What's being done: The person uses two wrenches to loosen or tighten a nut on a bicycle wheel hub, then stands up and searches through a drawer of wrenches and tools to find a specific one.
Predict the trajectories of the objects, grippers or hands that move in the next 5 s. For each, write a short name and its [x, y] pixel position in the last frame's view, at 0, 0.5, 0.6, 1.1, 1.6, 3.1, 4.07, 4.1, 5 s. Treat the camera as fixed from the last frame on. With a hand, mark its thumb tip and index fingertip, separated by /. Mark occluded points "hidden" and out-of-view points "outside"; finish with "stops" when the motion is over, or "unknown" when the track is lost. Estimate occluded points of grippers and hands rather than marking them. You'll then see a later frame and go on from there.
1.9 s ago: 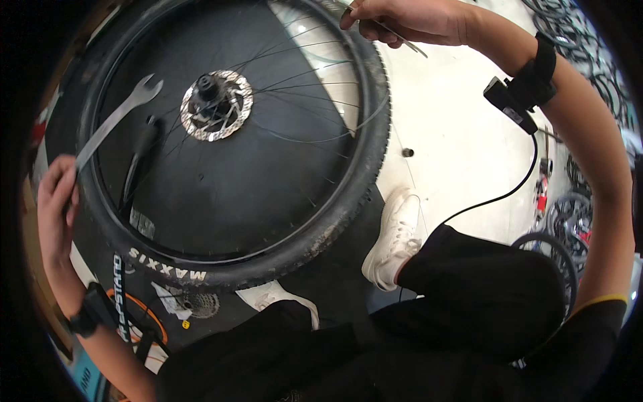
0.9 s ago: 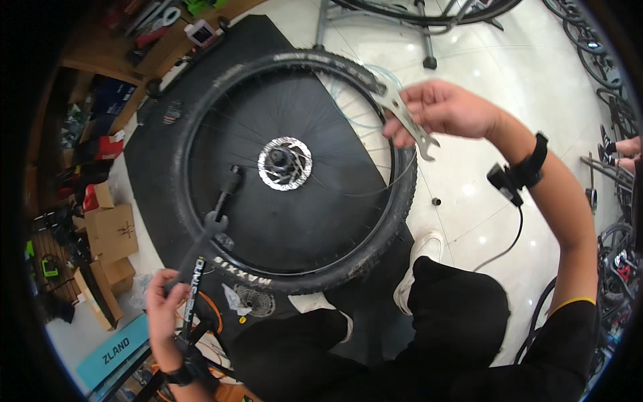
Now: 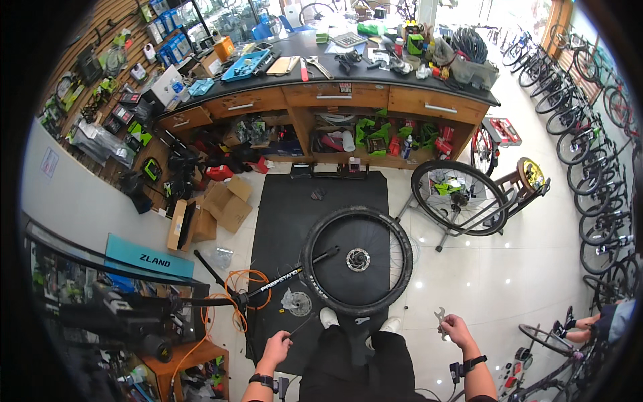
dark steel open-end wrench: [297, 328] [281, 399] outside outside hidden hidden hidden hidden hidden
small silver double-ended cone wrench: [443, 324] [435, 291] [422, 299] [311, 370] outside outside hidden hidden hidden
left hand: [288, 338]/[289, 334] outside outside outside outside unknown
right hand: [442, 323]/[442, 323] [434, 294]/[434, 294] [420, 299]/[421, 299] [307, 372]/[310, 370] outside outside unknown

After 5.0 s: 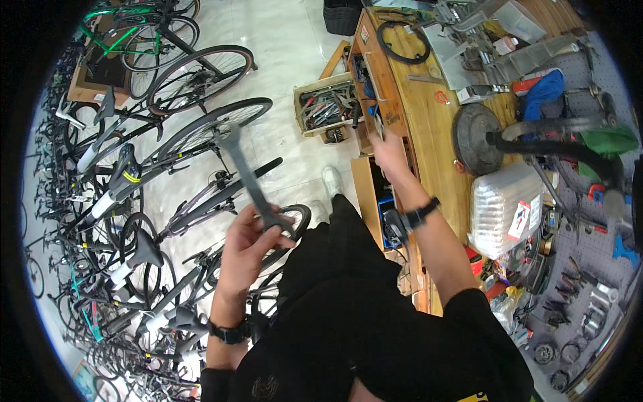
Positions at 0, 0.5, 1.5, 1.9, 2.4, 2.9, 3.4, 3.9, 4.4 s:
dark steel open-end wrench: [251, 183] [252, 166] [296, 130] [303, 135] [301, 133] [299, 134] [295, 134] [285, 127] [277, 120]
small silver double-ended cone wrench: [380, 126] [358, 126] hidden hidden hidden hidden [346, 114] [328, 98] [320, 100]
shiny silver open-end wrench: hidden hidden hidden hidden hidden [326, 117] [313, 101] [292, 88] [286, 89]
left hand: [281, 227]/[281, 207] [276, 191]/[274, 183] [303, 141]/[303, 139] [310, 143]/[310, 141] [306, 143]/[306, 141] [305, 144]/[305, 142] [301, 143]/[301, 141] [294, 135]/[293, 135] [294, 124]/[289, 126]
right hand: [378, 134]/[378, 135] [352, 116]/[348, 124] [335, 116]/[335, 118] [331, 115]/[332, 116] [340, 126]/[342, 122] [341, 116]/[344, 118] [335, 108]/[336, 110] [318, 99]/[320, 99] [311, 101]/[313, 101]

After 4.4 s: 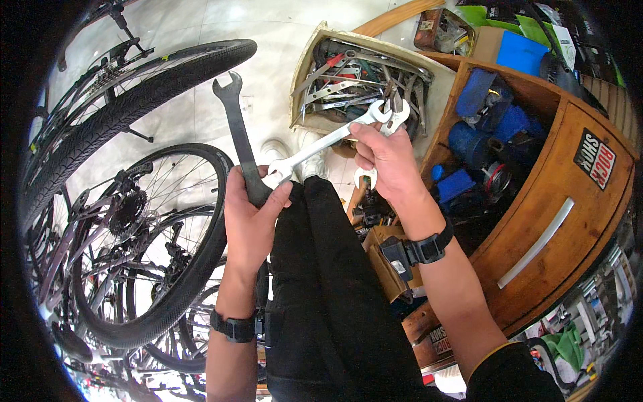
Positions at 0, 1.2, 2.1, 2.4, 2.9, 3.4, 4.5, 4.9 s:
dark steel open-end wrench: [242, 143] [251, 163] [259, 157] [258, 156] [261, 146] [267, 148] [260, 148] [257, 151]
shiny silver open-end wrench: [327, 142] [355, 131] [348, 122] stops
flat metal tool with holes: [330, 89] [330, 89] [330, 89] [330, 89] [343, 137] [332, 100] stops
left hand: [287, 182]/[269, 174] [277, 199]/[267, 194] [280, 195]/[271, 190] [279, 190]/[270, 188] [283, 181]/[273, 178] [287, 182]/[277, 179] [281, 182]/[272, 179] unknown
right hand: [354, 125]/[362, 130] [390, 124]/[382, 130] [367, 134]/[374, 138] [352, 96]/[354, 90] [355, 118]/[353, 115] [352, 83]/[357, 74] [363, 72]/[362, 65] [352, 80]/[349, 77]

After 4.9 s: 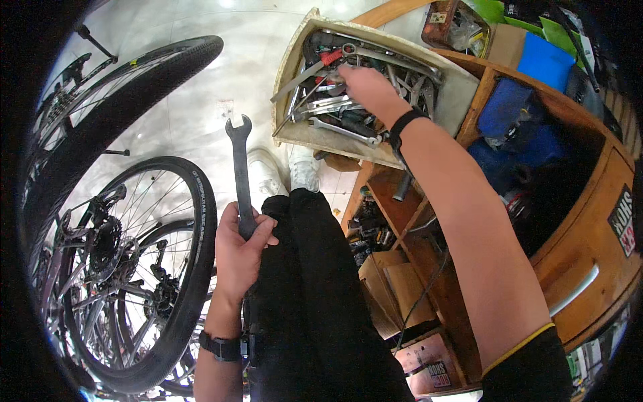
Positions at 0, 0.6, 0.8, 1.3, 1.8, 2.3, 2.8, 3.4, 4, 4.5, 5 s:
dark steel open-end wrench: [230, 185] [216, 208] [207, 228] [223, 222] [235, 212] [320, 144] [343, 160] [320, 199] [312, 181] [311, 176] [298, 169]
small silver double-ended cone wrench: hidden [371, 131] [366, 162] [364, 187] [327, 218] [371, 164] [362, 163] hidden hidden hidden hidden
cone wrench with black grip: hidden [315, 160] [293, 201] [283, 218] [284, 198] [353, 141] [337, 140] [287, 165] [296, 216] [293, 215] [281, 205]
brown-handled pliers: [362, 98] [362, 98] [362, 98] [362, 98] [362, 98] [362, 98] [362, 98] [362, 98] [362, 98] [356, 83] [350, 108]
right hand: [351, 80]/[348, 76] [312, 137]/[332, 147] [289, 179]/[304, 180] [314, 147]/[295, 178] [286, 224]/[290, 215] [348, 159]/[347, 173] [341, 157]/[338, 162] [306, 188]/[301, 179] [297, 158]/[299, 173] [347, 96]/[352, 81] [356, 82]/[358, 83]

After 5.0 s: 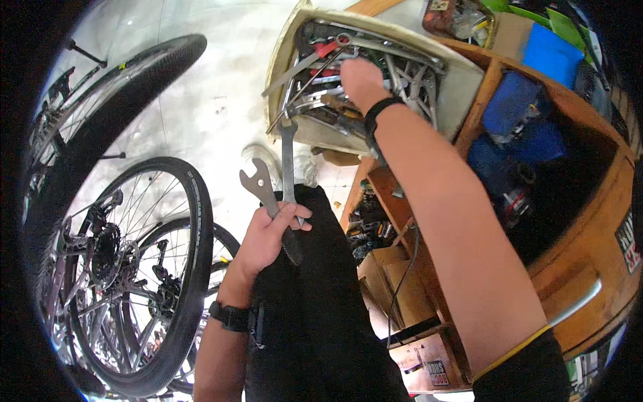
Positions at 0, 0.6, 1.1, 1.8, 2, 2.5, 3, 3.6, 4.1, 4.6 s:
dark steel open-end wrench: [288, 171] [281, 169] [273, 170] [265, 174] [265, 176] [269, 168] stops
cone wrench with black grip: [272, 209] [268, 205] [259, 207] [254, 212] [253, 215] [255, 207] [258, 212] [259, 209] stops
large chrome combination wrench: [392, 49] [392, 49] [392, 49] [392, 49] [392, 49] [396, 55] [351, 84] [348, 89] [350, 75] [350, 75]
left hand: [291, 203]/[307, 215] [287, 200]/[301, 211] [278, 199]/[293, 210] [272, 206]/[286, 215] [269, 209]/[283, 217] [274, 201]/[287, 210] [280, 205]/[290, 213] [278, 202]/[291, 211] stops
right hand: [349, 74]/[351, 75] [359, 77]/[363, 79] [282, 80]/[299, 65] [334, 105]/[343, 103] [337, 68]/[348, 54] [354, 57]/[353, 45] [340, 87]/[340, 89] [359, 79]/[364, 82] [389, 65]/[390, 66] [387, 75]/[397, 68]

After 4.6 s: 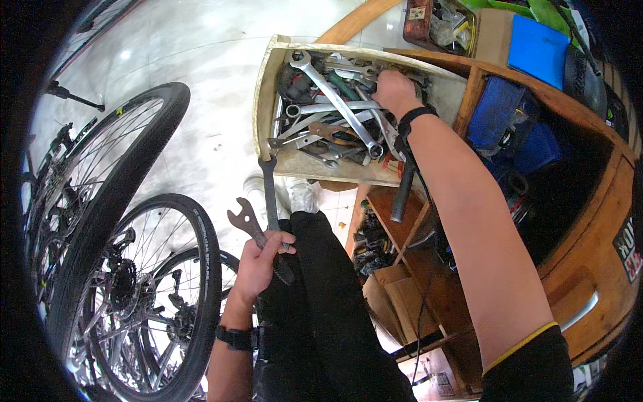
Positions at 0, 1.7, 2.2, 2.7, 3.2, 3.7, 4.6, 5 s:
dark steel open-end wrench: [270, 203] [256, 282] [269, 330] [249, 228] [279, 214] hidden hidden hidden
small silver double-ended cone wrench: hidden [311, 169] [317, 287] [266, 275] [300, 249] hidden hidden hidden
cone wrench with black grip: [261, 240] [247, 336] [252, 357] [239, 327] [256, 308] [250, 261] [248, 248] [247, 247]
bright cone wrench with black grip: [358, 73] [245, 188] [252, 295] [247, 286] [274, 274] [268, 219] [267, 210] [265, 205]
left hand: [278, 234]/[291, 240] [272, 336]/[296, 327] [251, 351]/[299, 343] [262, 321]/[278, 328] [293, 308]/[287, 312] [281, 265]/[276, 272] [279, 252]/[279, 257] [276, 249]/[274, 257]
right hand: [376, 95]/[385, 86] [247, 231]/[261, 185] [249, 322]/[262, 294] [254, 317]/[258, 260] [275, 273]/[279, 254] [359, 100]/[362, 103] [368, 120]/[370, 116] [379, 106]/[378, 107]

